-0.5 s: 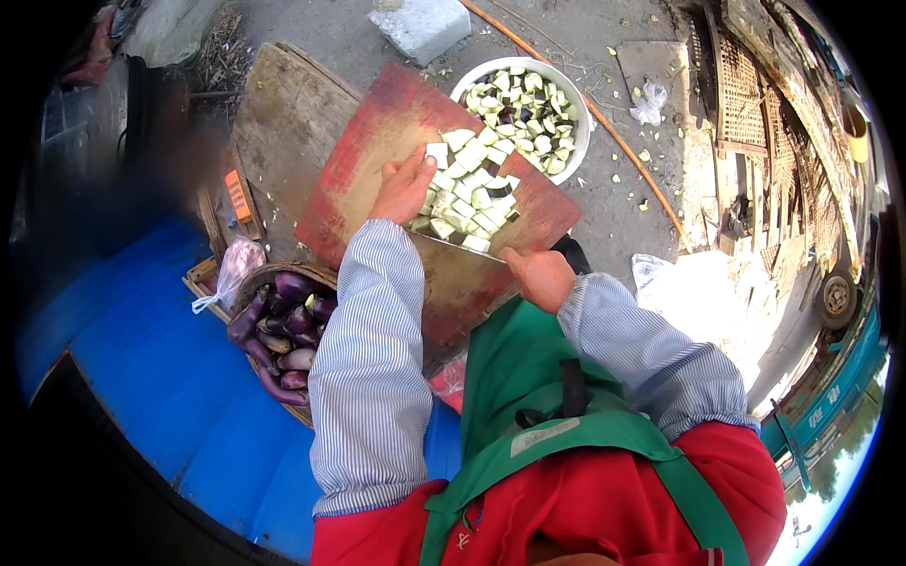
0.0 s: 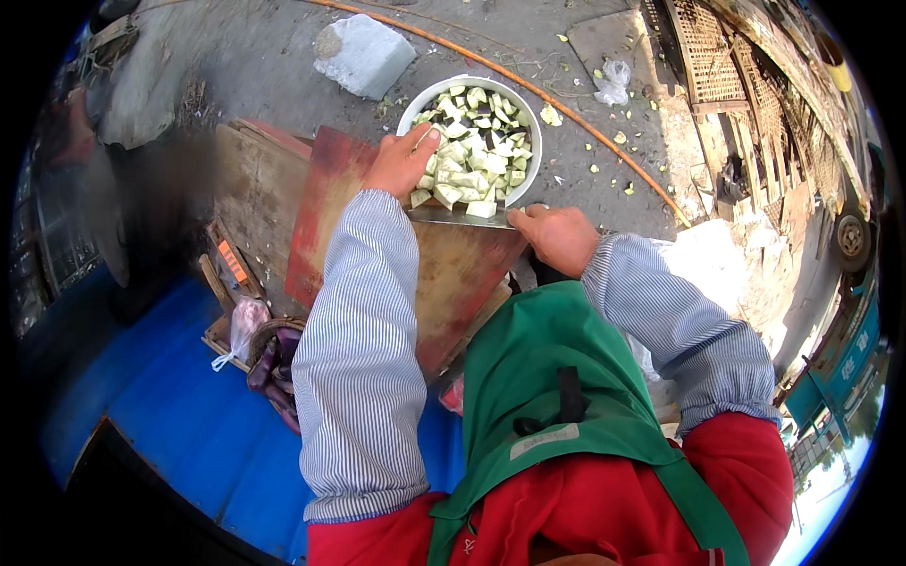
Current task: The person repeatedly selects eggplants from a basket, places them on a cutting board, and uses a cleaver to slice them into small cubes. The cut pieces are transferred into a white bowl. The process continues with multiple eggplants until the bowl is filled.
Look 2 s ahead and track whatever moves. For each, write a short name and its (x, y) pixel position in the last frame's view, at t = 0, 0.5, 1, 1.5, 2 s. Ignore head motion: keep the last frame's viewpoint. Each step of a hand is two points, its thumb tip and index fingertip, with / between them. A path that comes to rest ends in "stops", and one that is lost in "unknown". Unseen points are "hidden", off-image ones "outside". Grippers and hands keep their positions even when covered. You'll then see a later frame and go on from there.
steel cleaver: (467, 218) (466, 183) (512, 189) (429, 255) (405, 287)
pile of eggplant cubes: (464, 173) (465, 135) (465, 135) hidden hidden
left hand: (432, 135)/(424, 129) (513, 198)/(502, 195) (405, 219)/(386, 200) (346, 420)/(337, 432) (313, 428)/(315, 423)
right hand: (535, 238)/(521, 219) (551, 205)/(531, 186) (562, 201)/(539, 186) (475, 276)/(475, 267) (445, 306)/(441, 293)

